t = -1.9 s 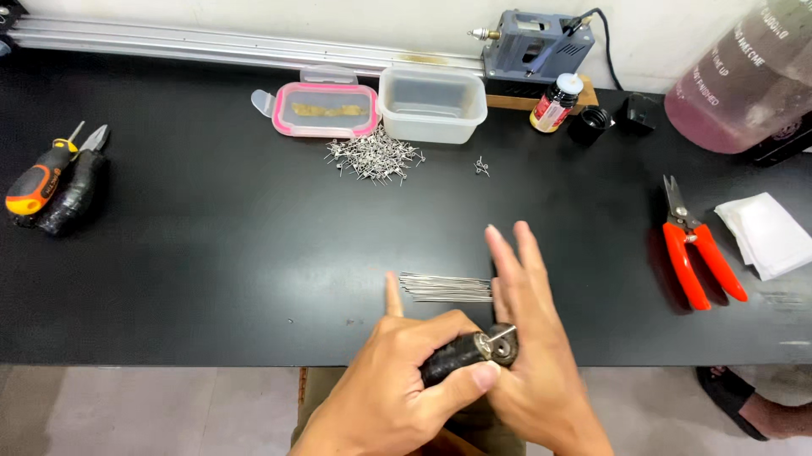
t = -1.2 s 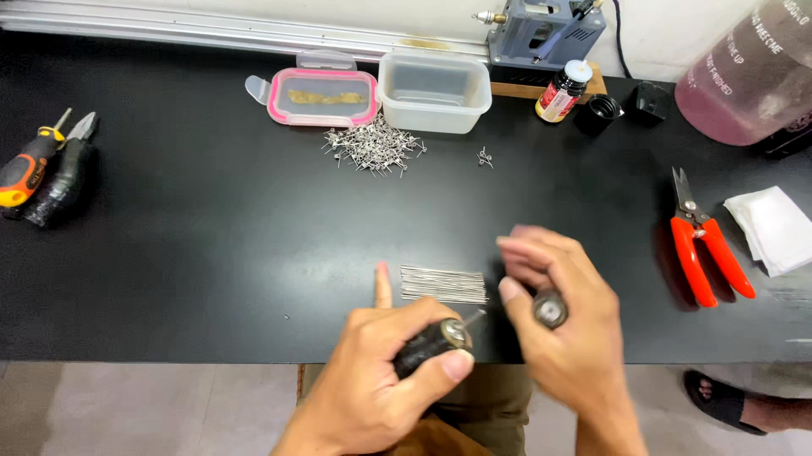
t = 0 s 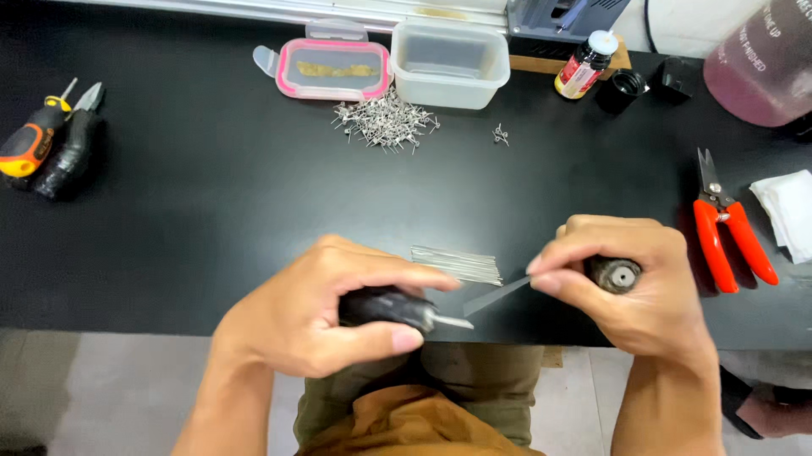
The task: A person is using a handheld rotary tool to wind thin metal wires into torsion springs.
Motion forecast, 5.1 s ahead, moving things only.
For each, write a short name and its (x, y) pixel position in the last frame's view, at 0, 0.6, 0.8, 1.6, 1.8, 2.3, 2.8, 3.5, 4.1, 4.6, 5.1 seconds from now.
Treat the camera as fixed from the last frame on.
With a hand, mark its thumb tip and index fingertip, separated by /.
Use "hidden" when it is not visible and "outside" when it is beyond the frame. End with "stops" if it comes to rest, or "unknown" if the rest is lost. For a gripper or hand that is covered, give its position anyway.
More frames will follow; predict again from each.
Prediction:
black taped winding tool with metal pin: (387, 309) (414, 336) (418, 336) (419, 318) (420, 298) (423, 302) (430, 305) (455, 305) (457, 295) (449, 294) (440, 301)
worn gray cylindrical tool with center hole: (615, 274) (585, 290) (582, 293) (543, 278) (532, 303) (507, 304) (507, 306) (510, 289) (509, 285) (500, 282) (504, 289)
thin metal wire: (497, 295) (481, 334) (477, 341) (475, 298) (473, 261) (472, 259) (456, 264) (485, 340) (474, 290) (466, 289) (469, 294)
left hand: (418, 336)/(452, 292) (443, 375)/(488, 316) (448, 376)/(493, 317) (459, 357)/(480, 303) (467, 340)/(475, 277) (463, 327)/(476, 280) (469, 333)/(470, 286) (470, 327)/(487, 270) (463, 317)/(484, 274) (457, 316)/(462, 283) (455, 331)/(474, 213)
right hand: (531, 272)/(536, 277) (506, 302)/(510, 308) (505, 305)/(508, 312) (562, 275)/(539, 256) (532, 323)/(551, 284) (510, 332)/(522, 321) (506, 336)/(530, 297) (519, 316)/(507, 254) (543, 237)/(533, 321) (513, 293)/(483, 238) (505, 303)/(501, 291)

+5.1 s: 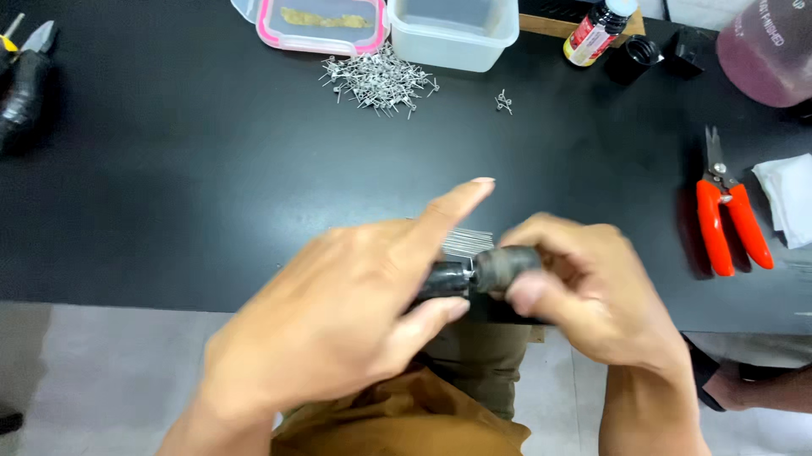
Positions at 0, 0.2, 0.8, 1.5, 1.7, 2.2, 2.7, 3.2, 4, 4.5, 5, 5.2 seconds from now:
black taped winding tool with metal pin: (440, 280) (428, 279) (412, 260) (343, 209) (351, 224) (402, 305) (412, 313) (414, 316) (414, 305) (412, 258) (418, 265) (419, 265)
worn gray cylindrical tool with center hole: (507, 269) (560, 246) (564, 250) (550, 260) (559, 255) (626, 266) (593, 265) (594, 267) (577, 257) (529, 272) (507, 268) (506, 270)
thin metal wire: (471, 274) (471, 274) (455, 258) hidden hidden hidden hidden hidden hidden hidden hidden hidden
thin metal wire: hidden hidden hidden hidden hidden (497, 310) (479, 315) (479, 314) (480, 296) (473, 223) (471, 226) (467, 227)
left hand: (455, 312)/(482, 184) (466, 314)/(483, 189) (441, 281)/(450, 255) (372, 224)/(383, 114) (386, 245)/(409, 158) (436, 342)/(491, 283) (445, 358)/(493, 296) (444, 363)/(487, 313) (448, 342)/(483, 303) (460, 291)/(475, 238) (461, 292)/(475, 240) (459, 290)/(475, 245)
right hand: (509, 283)/(504, 271) (541, 271)/(566, 223) (518, 230)/(523, 234) (488, 252)/(491, 244) (501, 239)/(495, 246) (537, 268)/(542, 275) (514, 269)/(513, 276) (509, 274)/(515, 277) (510, 279)/(515, 244) (517, 299)/(549, 252) (504, 298)/(517, 272) (505, 300)/(534, 258)

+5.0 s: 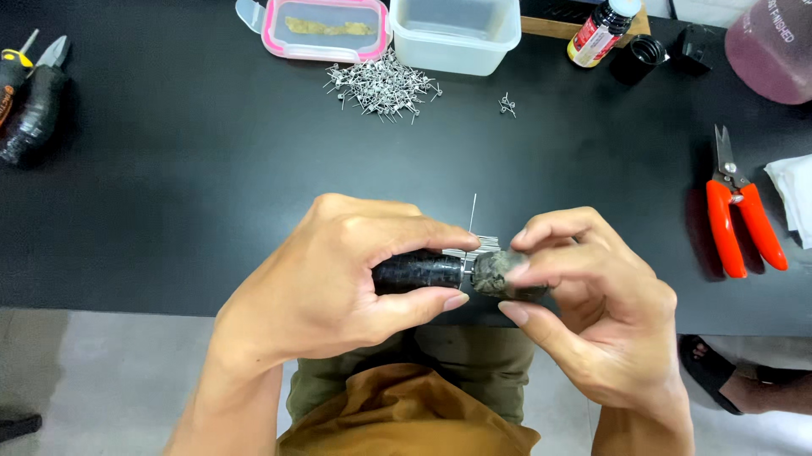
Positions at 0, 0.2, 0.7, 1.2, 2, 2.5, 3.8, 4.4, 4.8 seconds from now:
black taped winding tool with metal pin: (417, 272) (419, 272) (455, 290) (455, 282) (447, 273) (445, 273) (417, 273) (364, 193) (360, 222)
worn gray cylindrical tool with center hole: (507, 275) (506, 276) (518, 281) (510, 269) (504, 259) (502, 257) (570, 243) (564, 251) (550, 259)
thin metal wire: (469, 233) (465, 234) (499, 345) (478, 321) (475, 287) (469, 270) (463, 271) (414, 169) hidden
left hand: (461, 299)/(474, 247) (459, 297)/(474, 252) (472, 313)/(496, 246) (464, 304)/(484, 259) (459, 295)/(458, 265) (457, 297)/(476, 194) (448, 294)/(456, 260) (383, 209)/(412, 134) (391, 239)/(412, 144)
right hand: (505, 305)/(517, 278) (506, 306)/(533, 265) (566, 240)/(543, 318) (515, 293)/(495, 211) (500, 302)/(497, 239) (501, 274)/(482, 250) (521, 230)/(529, 233) (513, 237)/(514, 236) (495, 247)/(495, 253)

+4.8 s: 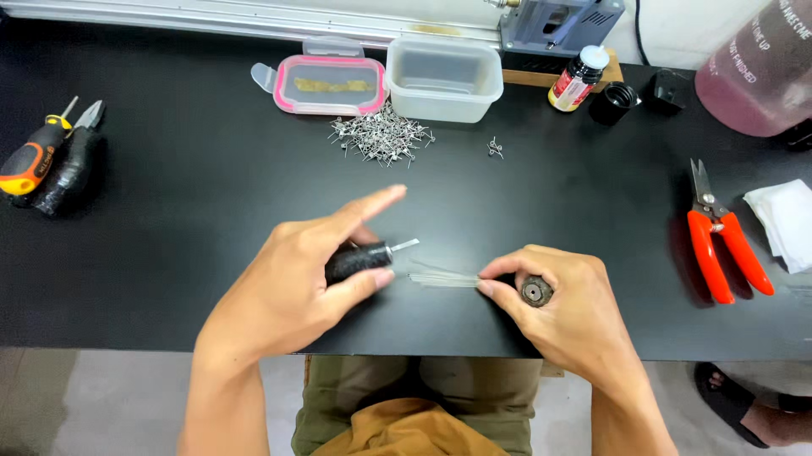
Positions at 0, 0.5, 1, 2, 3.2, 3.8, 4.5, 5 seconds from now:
black taped winding tool with metal pin: (358, 261) (380, 312) (404, 344) (416, 308) (450, 317) (440, 304) (434, 307) (431, 311)
worn gray cylindrical tool with center hole: (535, 290) (605, 277) (562, 292) (529, 307) (505, 308) (493, 290) (484, 292) (495, 298)
thin metal wire: hidden (496, 292) (466, 344) (465, 271) (475, 314) (465, 323) (455, 311) (457, 309)
left hand: (387, 276)/(403, 190) (407, 339)/(446, 291) (432, 383)/(477, 326) (459, 335)/(470, 283) (460, 340)/(495, 229) (452, 321)/(461, 289) (446, 327)/(444, 300) (447, 335)/(459, 254)
right hand: (484, 280)/(485, 286) (529, 273)/(535, 277) (494, 308)/(497, 309) (511, 335)/(543, 292) (540, 270)/(526, 345) (496, 327)/(493, 270) (509, 303)/(468, 251) (491, 326)/(492, 290)

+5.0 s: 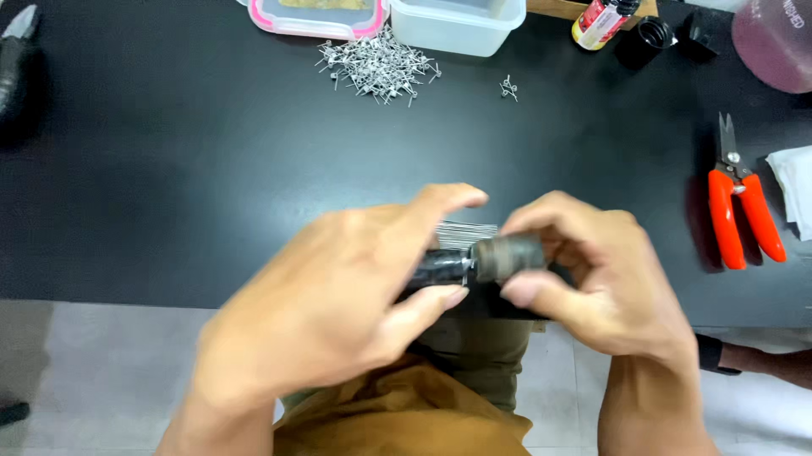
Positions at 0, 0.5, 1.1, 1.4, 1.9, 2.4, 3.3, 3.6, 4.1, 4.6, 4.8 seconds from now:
black taped winding tool with metal pin: (439, 269) (417, 262) (366, 208) (310, 169) (349, 225) (402, 312) (414, 270) (423, 267) (426, 270) (441, 284) (471, 295)
worn gray cylindrical tool with center hole: (509, 256) (573, 228) (563, 237) (548, 242) (583, 238) (585, 265) (535, 253) (548, 271) (521, 270) (525, 283) (535, 281)
thin metal wire: (467, 267) (460, 258) (411, 202) hidden hidden hidden hidden hidden hidden hidden hidden
thin metal wire: hidden hidden hidden hidden (469, 219) (474, 312) (476, 227) (482, 225) (476, 224) (481, 282) (512, 345)
left hand: (456, 295)/(474, 203) (454, 284)/(462, 234) (396, 231)/(407, 198) (338, 187)/(325, 48) (390, 251)/(416, 183) (433, 357)/(495, 283) (467, 320)/(483, 247) (471, 295)/(486, 242) (472, 293)/(487, 244) (477, 315)/(478, 264) (479, 313)/(507, 262)
right hand: (504, 286)/(505, 246) (523, 214)/(533, 204) (512, 222)/(517, 205) (479, 259)/(499, 205) (510, 222)/(510, 228) (504, 272)/(506, 280) (557, 258)/(566, 235) (523, 303)/(572, 252) (516, 302)/(548, 263) (527, 305)/(541, 256) (593, 245)/(530, 304)

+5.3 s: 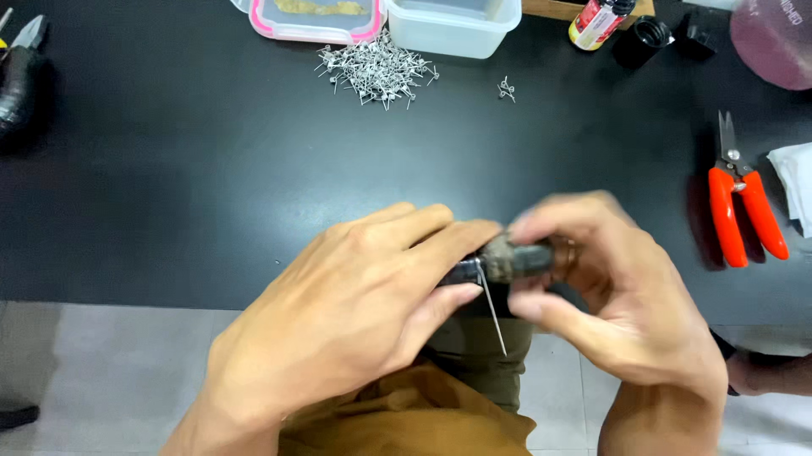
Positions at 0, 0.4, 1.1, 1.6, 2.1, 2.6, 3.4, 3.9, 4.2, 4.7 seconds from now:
black taped winding tool with metal pin: (458, 272) (450, 267) (455, 273) (432, 273) (417, 266) (359, 193) (363, 241) (406, 306) (408, 306) (409, 297)
worn gray cylindrical tool with center hole: (518, 260) (507, 255) (518, 263) (554, 258) (574, 231) (562, 236) (618, 231) (596, 258) (592, 257) (543, 250)
thin metal wire: (492, 310) (477, 262) (484, 278) (472, 267) (462, 262) (403, 183) hidden hidden hidden hidden
thin metal wire: hidden hidden hidden hidden hidden hidden (486, 217) (478, 309) (478, 305) (478, 274)
left hand: (471, 288)/(491, 245) (459, 294)/(496, 200) (467, 292)/(476, 260) (468, 316)/(478, 190) (454, 286)/(451, 263) (379, 213)/(394, 175) (401, 270)/(435, 203) (439, 346)/(498, 275) (440, 349)/(489, 295) (450, 341)/(479, 285)
right hand: (515, 302)/(521, 236) (522, 261)/(511, 258) (507, 287)/(496, 247) (536, 288)/(558, 233) (524, 214)/(536, 211) (510, 224)/(515, 215) (536, 217)/(541, 225) (507, 264)/(515, 273) (506, 267)/(513, 269) (566, 249)/(531, 215)

